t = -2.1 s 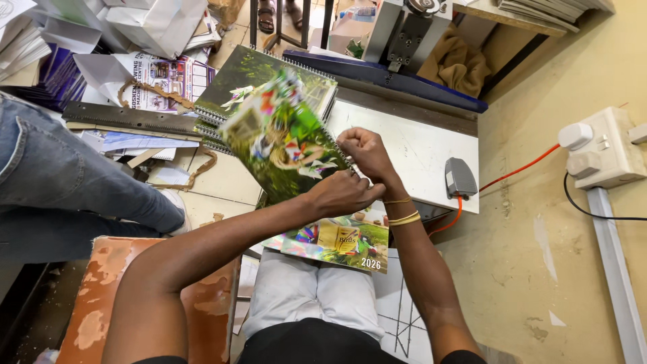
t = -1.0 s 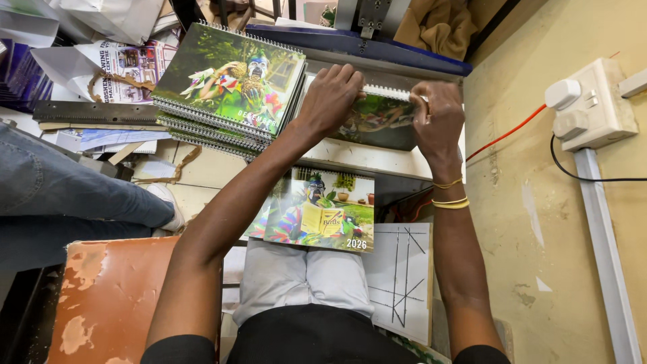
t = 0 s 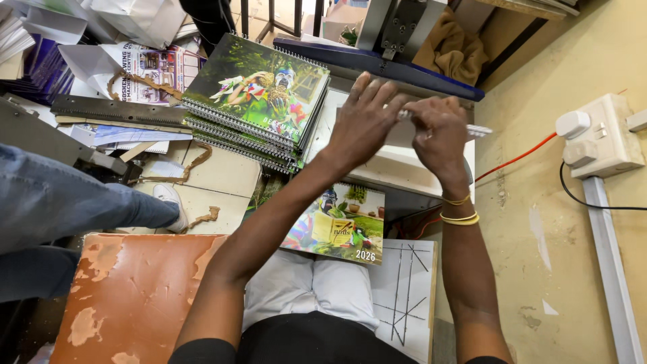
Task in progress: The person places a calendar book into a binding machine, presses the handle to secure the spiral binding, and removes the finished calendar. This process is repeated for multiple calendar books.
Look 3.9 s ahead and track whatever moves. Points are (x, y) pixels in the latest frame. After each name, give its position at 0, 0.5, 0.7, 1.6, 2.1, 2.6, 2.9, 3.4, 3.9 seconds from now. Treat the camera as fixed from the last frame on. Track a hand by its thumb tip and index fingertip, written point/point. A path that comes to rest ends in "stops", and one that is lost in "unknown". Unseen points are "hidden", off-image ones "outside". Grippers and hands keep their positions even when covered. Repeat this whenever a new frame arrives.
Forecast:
spiral-bound calendar: (404, 123) (397, 138) (393, 142) (369, 117) (368, 113) stops
left hand: (396, 119)/(396, 106) (380, 119)/(379, 115) (369, 126)/(368, 121) (349, 100)/(356, 94) (352, 94)/(353, 74) (355, 115)/(353, 94) (347, 139)/(354, 125) (351, 143)/(353, 129) (351, 144)/(355, 130)
right hand: (413, 114)/(405, 113) (414, 135)/(416, 130) (411, 140)/(417, 139) (391, 94)/(389, 98) (380, 90)/(382, 81) (374, 95)/(390, 83) (370, 99)/(387, 86) (363, 141)/(362, 133) (443, 132)/(460, 130)

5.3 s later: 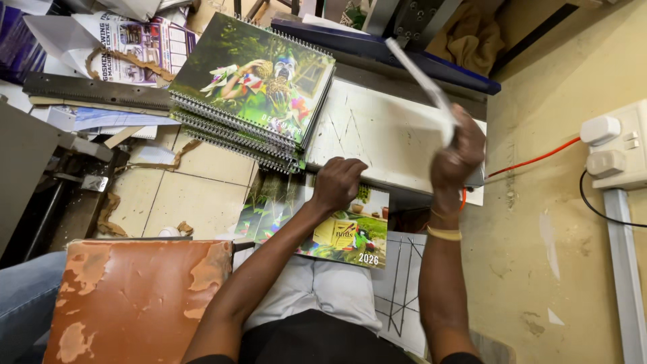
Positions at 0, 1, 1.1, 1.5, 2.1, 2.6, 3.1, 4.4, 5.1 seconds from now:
spiral-bound calendar: (425, 89) (378, 103) (376, 102) (376, 104) (382, 100) (459, 119) (356, 167) (417, 177) (420, 194)
left hand: (361, 171)/(367, 165) (349, 129)/(353, 126) (350, 129)/(354, 126) (349, 130)/(354, 126) (354, 126)/(358, 122) (373, 187)/(383, 181) (390, 219)/(375, 183) (289, 156)/(282, 114) (363, 205)/(367, 198)
right hand: (453, 128)/(448, 116) (374, 135)/(373, 125) (414, 134)/(416, 127) (458, 140)/(472, 135) (396, 148)/(407, 125) (488, 164)/(485, 157) (406, 193)/(392, 182) (462, 221)/(475, 196) (441, 236)/(450, 204)

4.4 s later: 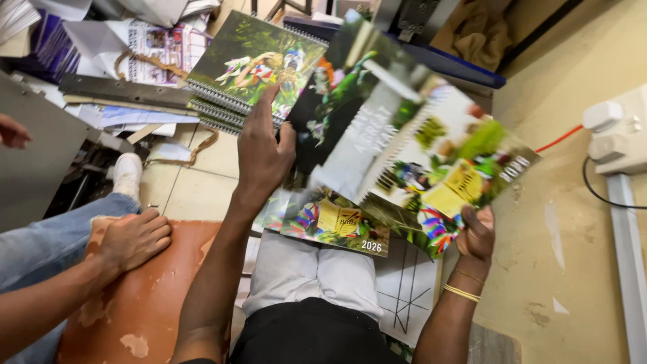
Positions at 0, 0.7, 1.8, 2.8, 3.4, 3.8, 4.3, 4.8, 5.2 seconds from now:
spiral-bound calendar: (414, 157) (416, 170) (335, 223) (333, 208) hidden hidden hidden hidden hidden
stack of spiral-bound 2026 calendars: (326, 220) (326, 220) (333, 181) (328, 210) (334, 239) (385, 203) (427, 110) (426, 120) (426, 113)
left hand: (291, 130)/(285, 90) (360, 176)/(365, 172) (291, 180)/(277, 168) (295, 176)/(271, 187) (297, 217)/(281, 213) (342, 201)/(316, 166) (376, 126)/(363, 85) (367, 126)/(363, 77) (379, 124)/(368, 78)
right hand: (462, 206)/(476, 182) (438, 213)/(448, 183) (335, 250)/(326, 243) (373, 199)/(381, 200) (373, 235)/(385, 239) (432, 225)/(443, 235) (468, 145)/(474, 144) (464, 160)/(471, 153) (458, 166)/(460, 157)

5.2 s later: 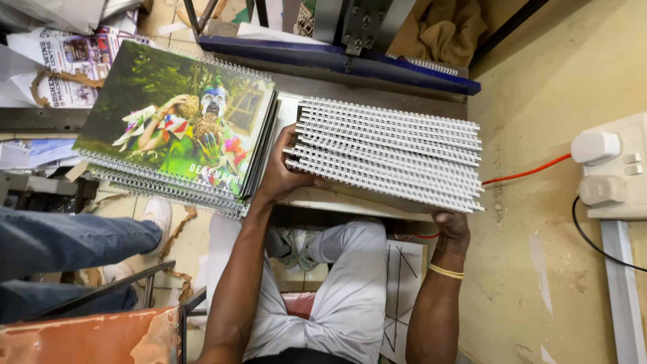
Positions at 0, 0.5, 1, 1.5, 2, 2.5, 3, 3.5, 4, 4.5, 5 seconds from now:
stack of spiral-bound 2026 calendars: (386, 155) (391, 148) (387, 163) (391, 151) (383, 197) (351, 253) (353, 249) (360, 253) (359, 248) (394, 243) (350, 252)
left hand: (325, 188)/(307, 127) (331, 177)/(311, 138) (315, 195)/(299, 114) (321, 187)/(302, 109) (331, 210)/(303, 182) (294, 264)/(273, 254) (249, 282)/(270, 263) (317, 275)/(295, 246) (329, 285)/(295, 256) (355, 318)/(316, 254) (320, 297)/(283, 265)
right hand: (430, 205)/(432, 196) (409, 192)/(416, 192) (419, 196)/(430, 181) (431, 204)/(439, 197) (435, 199)/(428, 191) (447, 264)/(417, 237) (380, 269)/(372, 248) (428, 257)/(399, 241) (376, 293)/(379, 291) (406, 305)/(410, 303) (373, 299)/(376, 296)

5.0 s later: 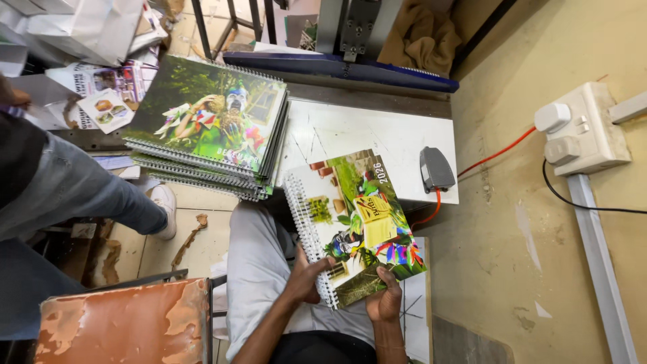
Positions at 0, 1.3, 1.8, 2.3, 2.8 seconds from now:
left hand: (332, 258)/(296, 241) (301, 184)/(303, 183) (285, 213)/(286, 210) (258, 204)/(256, 201) (227, 165)/(229, 164)

